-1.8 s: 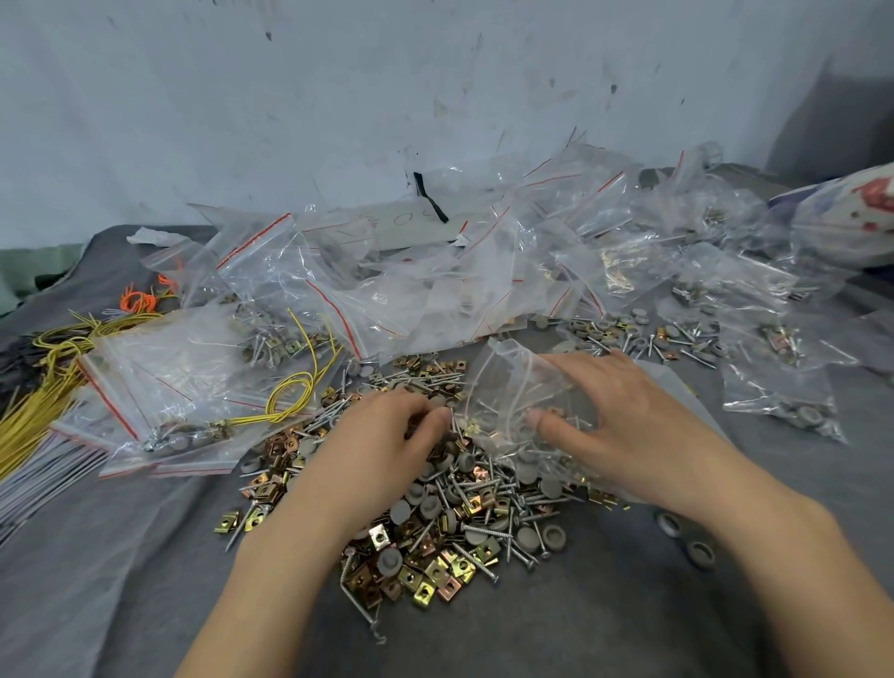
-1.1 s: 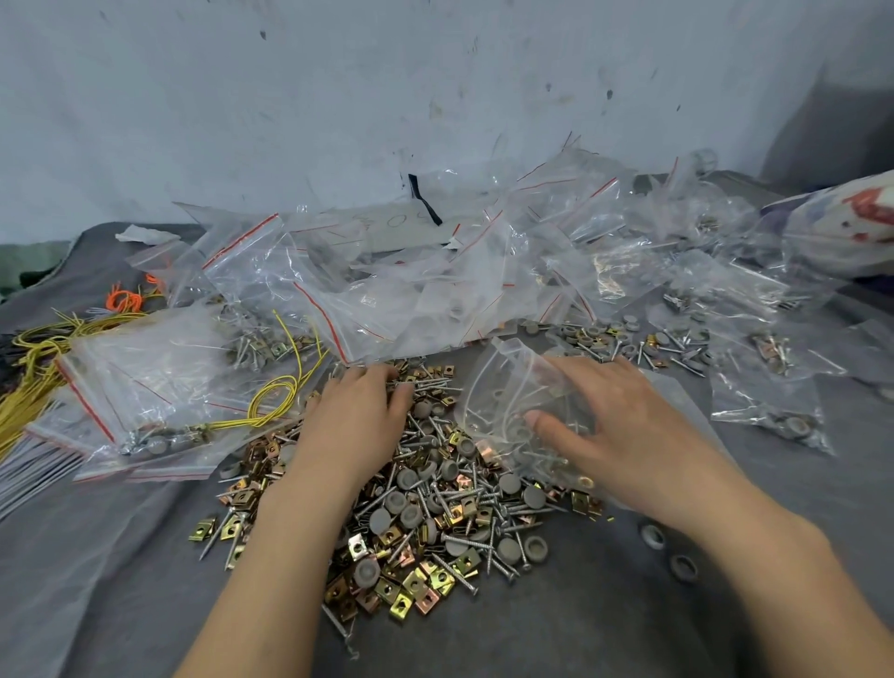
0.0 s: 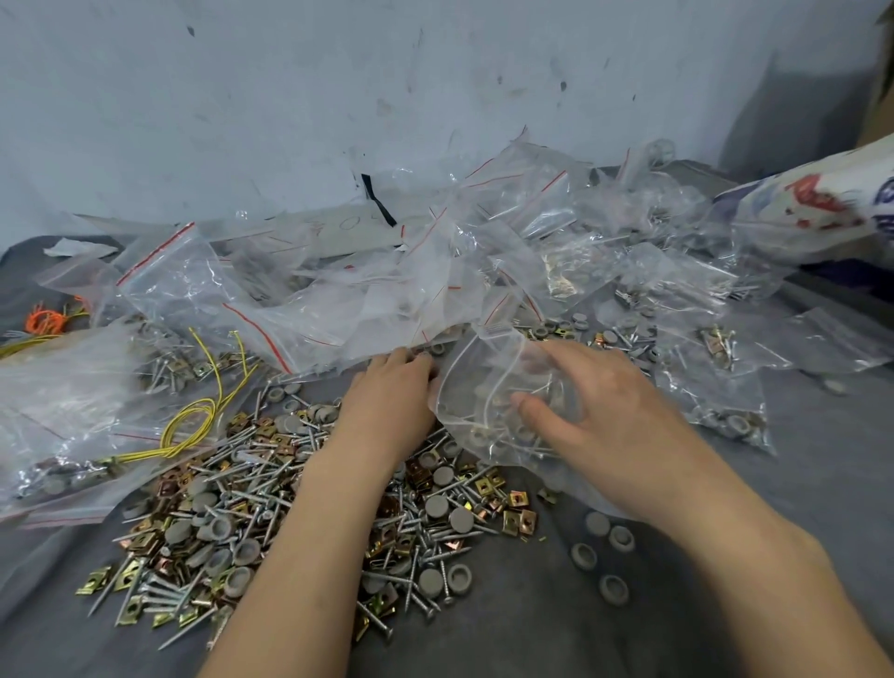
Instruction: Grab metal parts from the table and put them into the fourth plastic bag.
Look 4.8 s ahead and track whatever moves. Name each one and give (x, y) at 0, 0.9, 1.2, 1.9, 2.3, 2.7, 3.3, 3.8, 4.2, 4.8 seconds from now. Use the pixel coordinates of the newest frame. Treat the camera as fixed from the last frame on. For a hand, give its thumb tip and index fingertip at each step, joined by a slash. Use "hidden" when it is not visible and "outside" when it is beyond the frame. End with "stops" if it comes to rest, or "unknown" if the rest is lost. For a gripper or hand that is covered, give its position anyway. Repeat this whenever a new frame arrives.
clear plastic zip bag: (520, 403) (505, 407) (491, 409) (454, 426) stops
small bunch of metal parts: hidden hidden (347, 422) (276, 442) (277, 442) (279, 442) (278, 435) (280, 439) hidden hidden
left hand: (436, 375)/(433, 368) (410, 432)/(423, 436) (354, 421)/(366, 420) (273, 436)/(309, 425) (288, 440)/(301, 422) (268, 451)/(298, 419) (279, 436)/(288, 434) (280, 435)/(302, 429) (318, 447)/(340, 442) (288, 399)/(314, 407)
right hand: (514, 389)/(512, 345) (506, 389)/(505, 351) (489, 394)/(482, 354) (434, 463)/(442, 363) (439, 458)/(448, 360) (438, 459)/(447, 365) (439, 454)/(447, 368) stops

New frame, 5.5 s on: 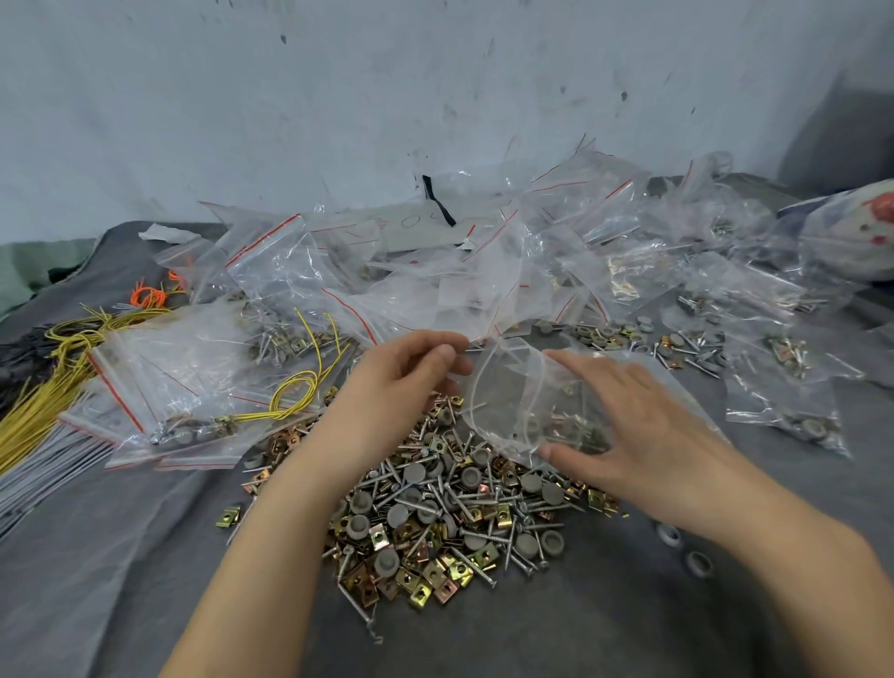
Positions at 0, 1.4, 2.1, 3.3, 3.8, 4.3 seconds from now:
left hand: (445, 350)/(470, 345) (444, 400)/(454, 383) (463, 390)/(459, 389) (449, 365)/(465, 360) (472, 451)/(480, 426) (459, 431)/(466, 411)
right hand: (539, 451)/(541, 344) (548, 429)/(542, 343) (546, 430)/(541, 343) (547, 431)/(544, 343) (540, 429)/(538, 342) (540, 428)/(536, 341)

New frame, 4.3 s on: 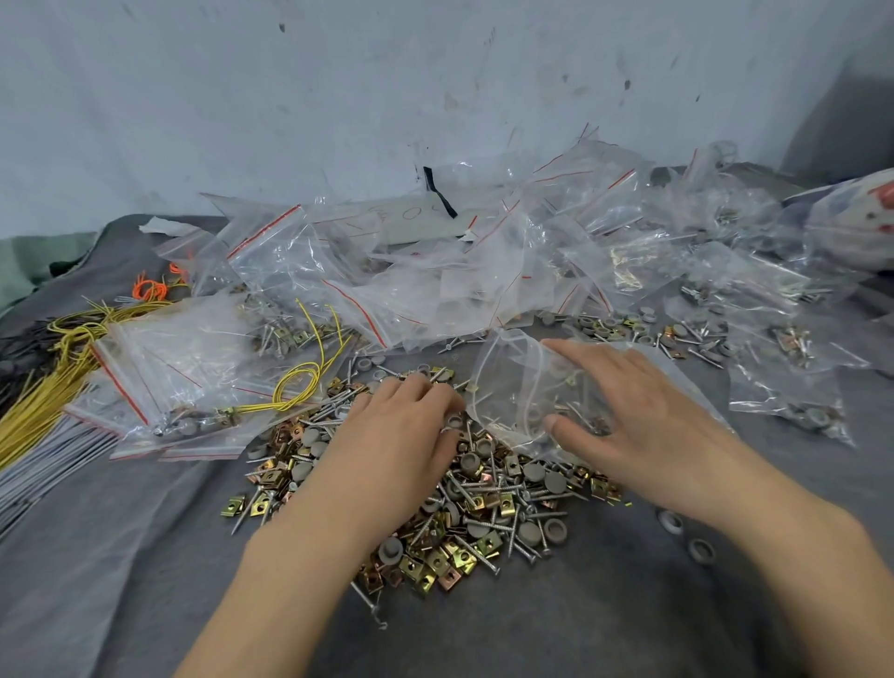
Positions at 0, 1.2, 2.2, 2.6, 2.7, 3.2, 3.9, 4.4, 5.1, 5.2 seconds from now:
clear plastic zip bag: (555, 393) (563, 392) stops
left hand: (461, 421)/(469, 401) (470, 402)/(477, 397) (504, 351)/(527, 341) (494, 405)/(510, 407) (498, 438)/(512, 437) (511, 438)/(515, 426) (520, 457)/(525, 448) (470, 395)/(479, 388) (459, 401)/(470, 400) (452, 399)/(468, 399)
right hand: (543, 417)/(539, 331) (547, 420)/(543, 332) (564, 419)/(555, 335) (550, 421)/(545, 335) stops

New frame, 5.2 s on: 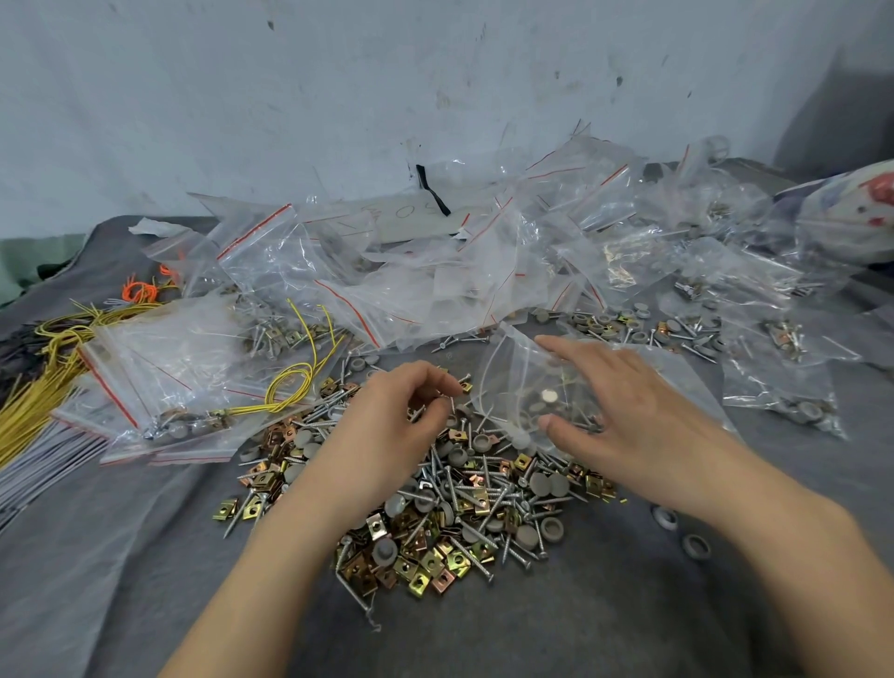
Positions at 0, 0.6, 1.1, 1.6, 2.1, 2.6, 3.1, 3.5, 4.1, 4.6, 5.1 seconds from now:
left hand: (446, 398)/(462, 397) (445, 401)/(460, 397) (516, 452)/(557, 430) (519, 446)/(527, 443) (517, 445)/(510, 430) (504, 429)/(508, 424) (481, 407)/(492, 402) (525, 369)/(546, 369) (462, 396)/(480, 384) (506, 456)/(521, 442) (513, 445)/(523, 439)
right hand: (537, 419)/(533, 329) (538, 419)/(533, 329) (538, 416)/(533, 329) (551, 415)/(543, 328) (550, 414)/(543, 329) (552, 414)/(544, 330) (551, 414)/(544, 329) (548, 422)/(543, 328) (536, 437)/(542, 323) (525, 431)/(537, 317) (540, 438)/(549, 319)

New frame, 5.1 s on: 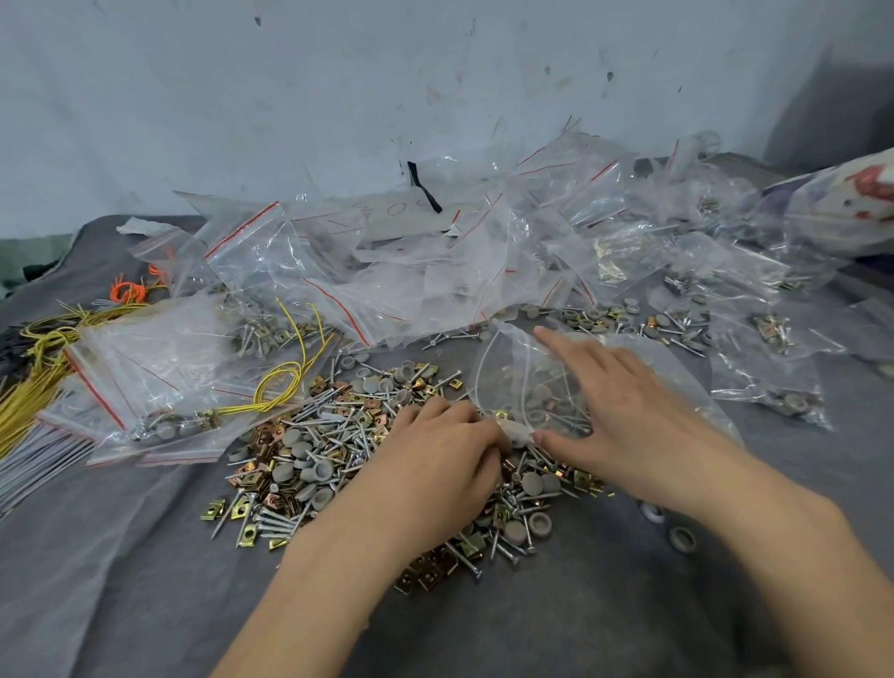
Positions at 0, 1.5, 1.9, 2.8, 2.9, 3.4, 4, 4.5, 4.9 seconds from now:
left hand: (501, 441)/(512, 435) (445, 379)/(455, 363) (507, 377)/(524, 370) (467, 451)/(485, 447) (464, 450)/(482, 447) (469, 432)/(485, 412) (495, 428)/(495, 421) (505, 436)/(494, 429) (517, 446)/(508, 441)

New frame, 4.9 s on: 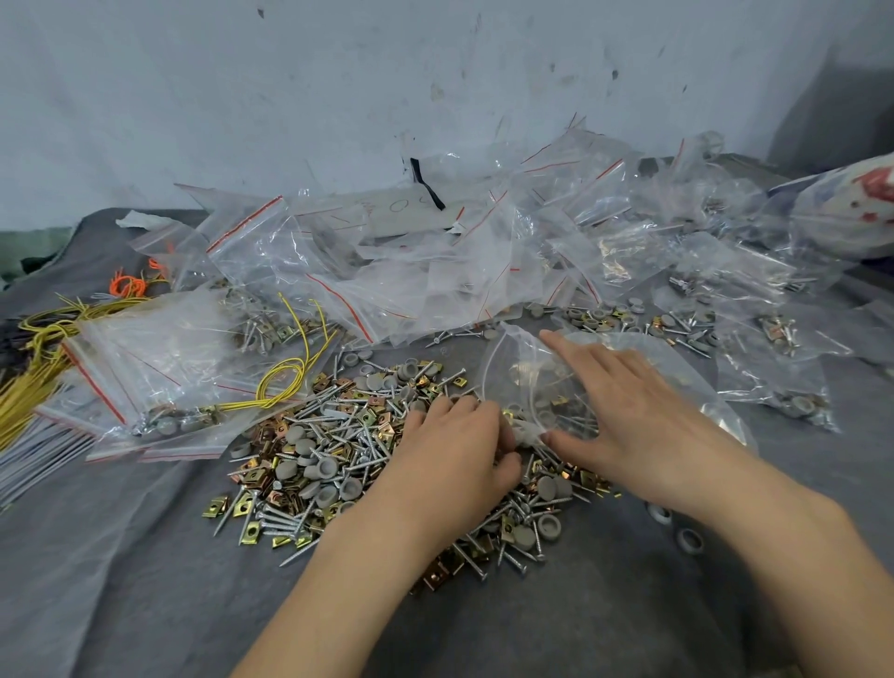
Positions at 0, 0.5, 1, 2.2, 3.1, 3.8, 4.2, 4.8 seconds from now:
clear plastic zip bag: (576, 389) (574, 388) (582, 389) (582, 390) (585, 398) (534, 399) (551, 414) (561, 417)
left hand: (523, 446)/(514, 440) (506, 419)/(506, 421) (484, 402)/(499, 389) (433, 334)/(459, 324) (365, 432)/(334, 401) (390, 446)/(363, 406) (426, 454)/(393, 397) (441, 430)/(418, 392)
right hand: (538, 430)/(545, 315) (536, 431)/(544, 316) (536, 432)/(541, 320) (524, 436)/(545, 315) (513, 436)/(529, 344) (517, 452)/(500, 362) (583, 479)/(561, 381) (582, 501)/(569, 365)

